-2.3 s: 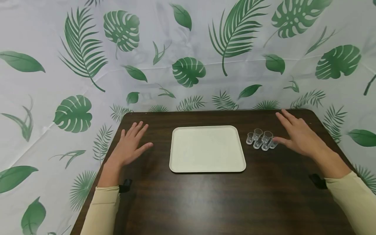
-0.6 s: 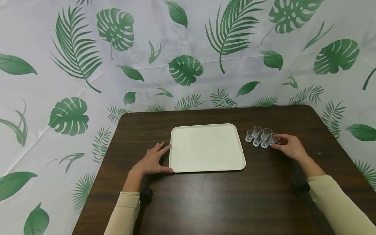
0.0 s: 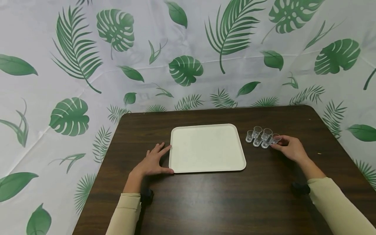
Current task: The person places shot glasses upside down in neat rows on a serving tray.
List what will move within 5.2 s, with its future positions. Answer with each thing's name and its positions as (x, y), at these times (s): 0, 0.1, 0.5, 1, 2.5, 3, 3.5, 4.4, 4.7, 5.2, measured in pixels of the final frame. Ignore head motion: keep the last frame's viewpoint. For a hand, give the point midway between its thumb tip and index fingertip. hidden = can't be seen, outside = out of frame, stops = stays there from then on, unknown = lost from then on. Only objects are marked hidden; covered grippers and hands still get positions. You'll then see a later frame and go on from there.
clear shot glass: (275, 140) (276, 139) (282, 134) (265, 120) (179, 141) stops
right hand: (274, 141) (275, 142) (282, 137) (269, 121) (179, 139) (179, 138) (182, 139) (219, 135) (247, 134) (274, 139)

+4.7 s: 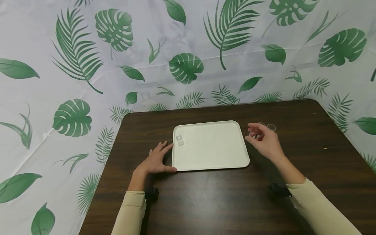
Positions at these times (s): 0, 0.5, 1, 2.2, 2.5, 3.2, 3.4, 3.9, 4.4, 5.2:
clear shot glass: (271, 138) (271, 138) (270, 138) (271, 140) (272, 140) (274, 138) (274, 138) (270, 132) (250, 129) (220, 135)
right hand: (249, 131) (277, 135) (273, 140) (271, 140) (272, 140) (275, 139) (275, 138) (272, 133) (252, 131) (221, 135)

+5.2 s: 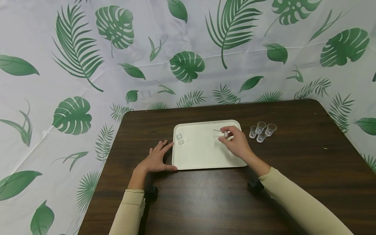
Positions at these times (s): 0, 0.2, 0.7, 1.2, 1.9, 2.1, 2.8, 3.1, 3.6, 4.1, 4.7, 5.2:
clear shot glass: (221, 134) (215, 135) (204, 139) (194, 139) (190, 139) stops
right hand: (222, 134) (216, 135) (206, 137) (195, 136) (189, 137) (189, 137) (193, 135) (198, 134) (208, 135) (242, 128) (264, 132) (265, 136)

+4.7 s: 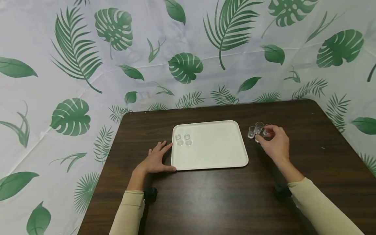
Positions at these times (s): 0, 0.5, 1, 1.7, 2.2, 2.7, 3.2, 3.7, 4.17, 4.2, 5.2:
clear shot glass: (259, 136) (260, 136) (260, 136) (261, 135) (261, 135) (261, 136) (264, 132) (261, 129) (252, 126) (251, 126) (210, 137)
right hand: (262, 132) (263, 136) (262, 138) (261, 136) (262, 136) (262, 137) (265, 134) (264, 131) (254, 130) (253, 130) (212, 134)

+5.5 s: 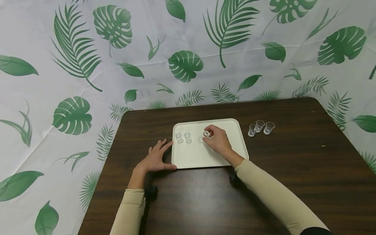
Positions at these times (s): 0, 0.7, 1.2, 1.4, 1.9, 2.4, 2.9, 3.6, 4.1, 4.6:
clear shot glass: (204, 136) (197, 138) stops
right hand: (206, 134) (197, 136) (197, 135) (197, 135) (197, 136) (205, 136) (224, 131) (280, 120) (272, 127) (268, 129)

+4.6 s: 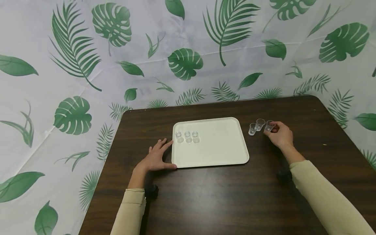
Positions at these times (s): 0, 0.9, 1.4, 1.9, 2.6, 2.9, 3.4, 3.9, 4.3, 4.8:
clear shot glass: (270, 126) (270, 127) (275, 122) (269, 115) (231, 122) (220, 132) (209, 135) (205, 137) stops
right hand: (269, 127) (269, 129) (274, 124) (270, 117) (234, 123) (221, 129) (211, 130) (206, 132) stops

